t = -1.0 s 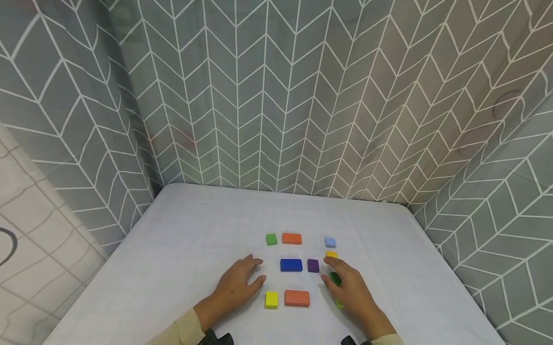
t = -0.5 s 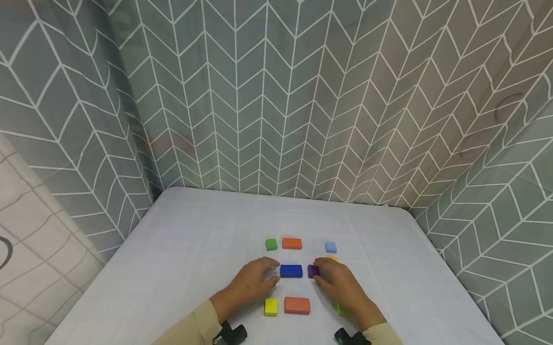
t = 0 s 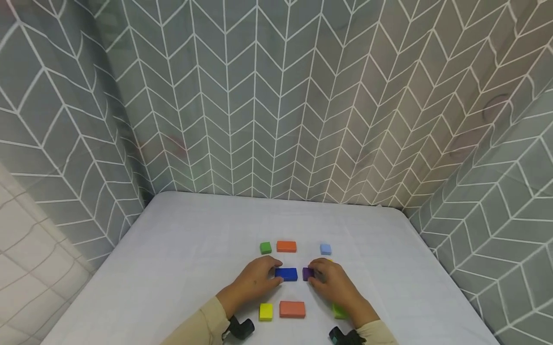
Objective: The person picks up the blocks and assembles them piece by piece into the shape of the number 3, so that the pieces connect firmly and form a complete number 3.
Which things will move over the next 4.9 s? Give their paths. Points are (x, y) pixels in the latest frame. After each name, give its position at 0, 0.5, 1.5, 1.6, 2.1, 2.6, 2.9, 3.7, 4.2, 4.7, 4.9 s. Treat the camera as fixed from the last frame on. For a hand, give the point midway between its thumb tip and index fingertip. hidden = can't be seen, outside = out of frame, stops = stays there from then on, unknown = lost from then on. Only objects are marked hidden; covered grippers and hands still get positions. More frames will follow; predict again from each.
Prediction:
amber square block: (327, 261) (327, 261) (327, 261) (327, 261) (327, 262) (326, 264) (326, 263) (323, 264) (317, 264) stops
right hand: (307, 276) (307, 278) (302, 279) (303, 278) (312, 270) (329, 265) (328, 266) (326, 266) (320, 267) (317, 267) (315, 267)

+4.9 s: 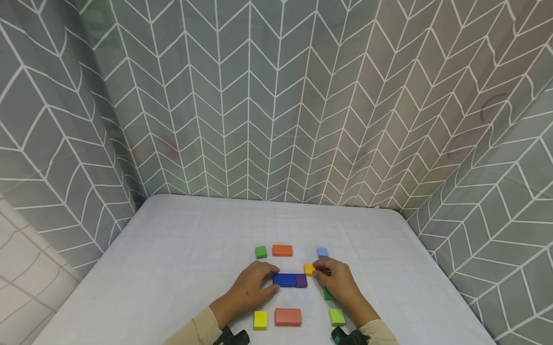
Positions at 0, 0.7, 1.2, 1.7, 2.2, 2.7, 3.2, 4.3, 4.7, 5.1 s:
dark green square block: (328, 294) (328, 294) (328, 294) (330, 292) (328, 296) (323, 296) (315, 295) (310, 293) stops
right hand: (312, 272) (308, 272) (317, 273) (331, 291) (330, 298) (324, 299) (316, 299) (310, 298) (309, 297) (312, 292)

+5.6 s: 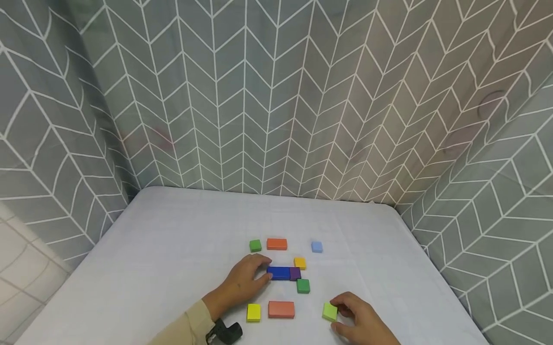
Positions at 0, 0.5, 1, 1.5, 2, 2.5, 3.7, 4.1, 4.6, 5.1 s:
lime green square block: (330, 311) (326, 309) (320, 309) (310, 308) (306, 304) (304, 302) stops
left hand: (270, 271) (270, 295) (273, 311) (275, 312) (274, 312) (275, 314) (279, 315) (279, 315) (275, 312) (259, 317)
right hand: (329, 319) (326, 318) (318, 317) (309, 315) (303, 311) (300, 309) (300, 308) stops

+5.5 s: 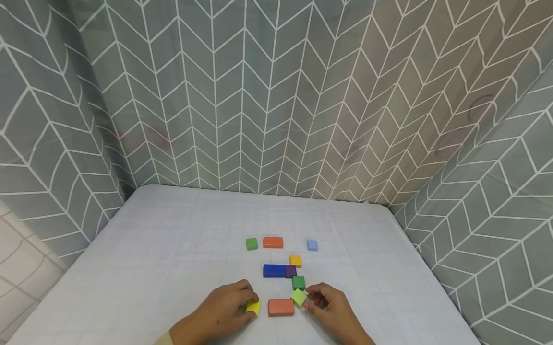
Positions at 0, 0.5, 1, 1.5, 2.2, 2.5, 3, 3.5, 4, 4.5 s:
left hand: (257, 316) (261, 310) (261, 310) (262, 310) (263, 308) (264, 308) (263, 296) (267, 281) (268, 278) (269, 276)
right hand: (303, 302) (303, 301) (304, 300) (305, 300) (306, 300) (305, 300) (308, 287) (310, 270) (314, 255) (312, 249)

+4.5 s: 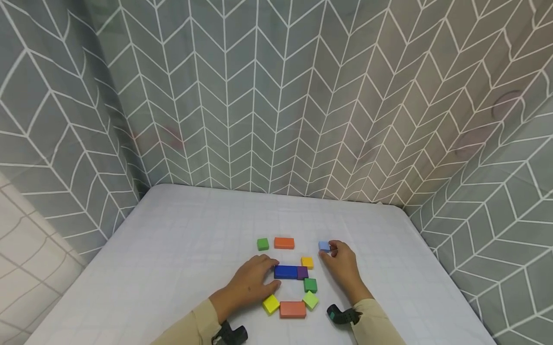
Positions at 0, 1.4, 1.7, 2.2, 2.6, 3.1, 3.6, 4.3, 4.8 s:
light blue square block: (324, 246) (308, 248) stops
left hand: (280, 277) (279, 272) (279, 271) (279, 271) (279, 271) (279, 270) (277, 249) (281, 247) (284, 249)
right hand: (324, 251) (309, 248) stops

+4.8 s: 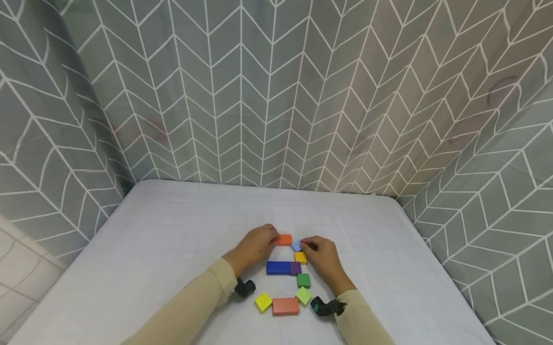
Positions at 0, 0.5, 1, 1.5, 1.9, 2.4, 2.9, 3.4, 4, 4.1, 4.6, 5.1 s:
left hand: (276, 245) (274, 240) (273, 243) (271, 239) (257, 240) (251, 244) (256, 246) (260, 247) stops

